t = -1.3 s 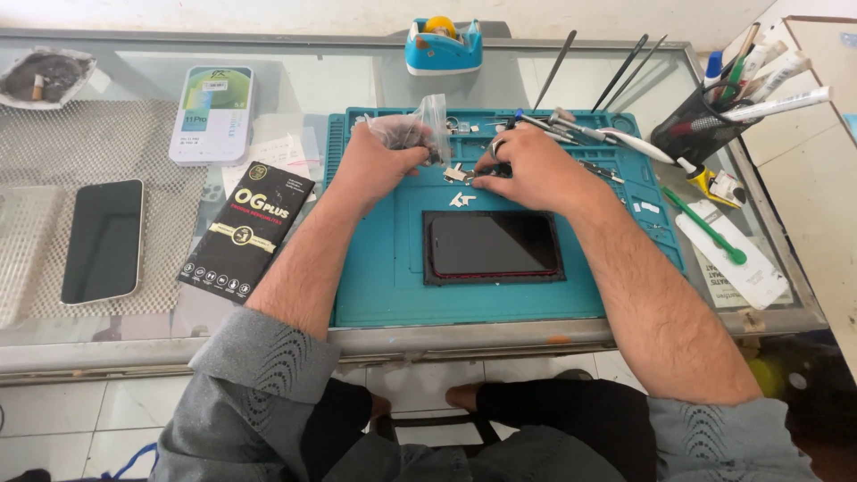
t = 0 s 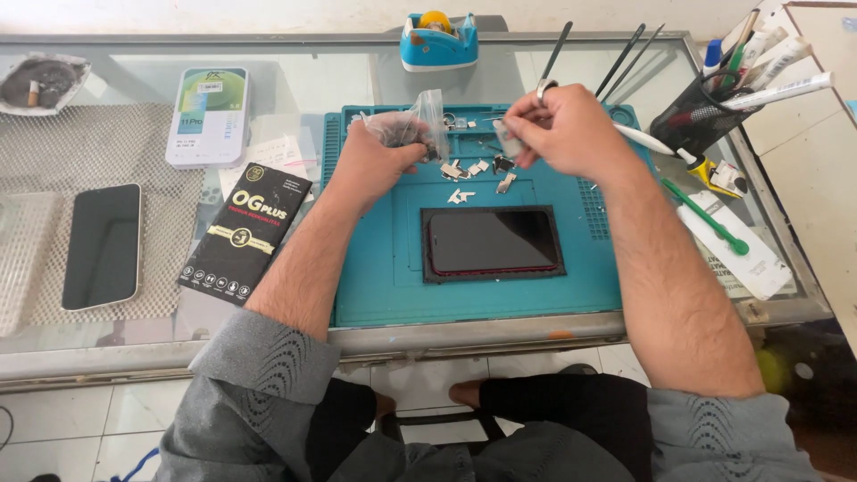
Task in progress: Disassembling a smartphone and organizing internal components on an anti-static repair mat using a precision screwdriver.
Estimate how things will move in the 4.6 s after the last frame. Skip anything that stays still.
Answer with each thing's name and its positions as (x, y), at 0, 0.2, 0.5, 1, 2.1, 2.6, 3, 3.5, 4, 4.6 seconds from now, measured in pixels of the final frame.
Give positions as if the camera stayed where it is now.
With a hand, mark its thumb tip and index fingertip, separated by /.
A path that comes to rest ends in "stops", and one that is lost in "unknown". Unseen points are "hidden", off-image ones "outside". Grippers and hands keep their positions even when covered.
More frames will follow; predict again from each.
flat silver metal shield plate: (508, 138) (555, 172) (570, 183) hidden hidden (572, 192) stops
small black flex cable component: (502, 162) (502, 162) (502, 162) (501, 161) (493, 172) (503, 157) (495, 165) (492, 171) (488, 178) (488, 178)
right hand: (508, 126)/(503, 132) (550, 161)/(548, 167) (569, 169)/(567, 173) (510, 162)/(498, 159) (498, 167)/(499, 157) (510, 156)/(506, 149) (503, 156)/(495, 147) (493, 163)/(485, 162) (498, 161)/(497, 160) (502, 143)/(501, 149)

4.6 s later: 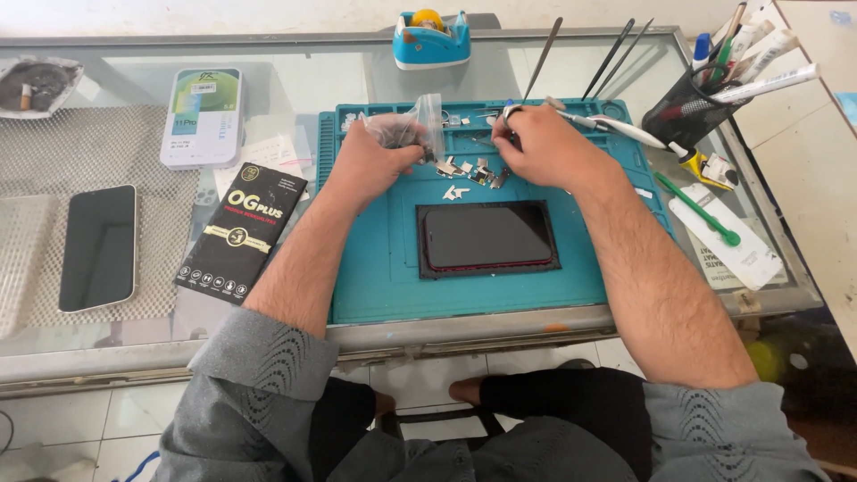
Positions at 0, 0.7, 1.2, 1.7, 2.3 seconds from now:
left hand: (425, 152)/(429, 137) (425, 151)/(429, 133) (430, 155)/(433, 136) (446, 155)/(445, 137) (443, 155)/(441, 136)
right hand: (496, 140)/(496, 146) (513, 160)/(522, 165) (500, 164)/(502, 158) (466, 143)/(458, 136) (459, 149)/(458, 133)

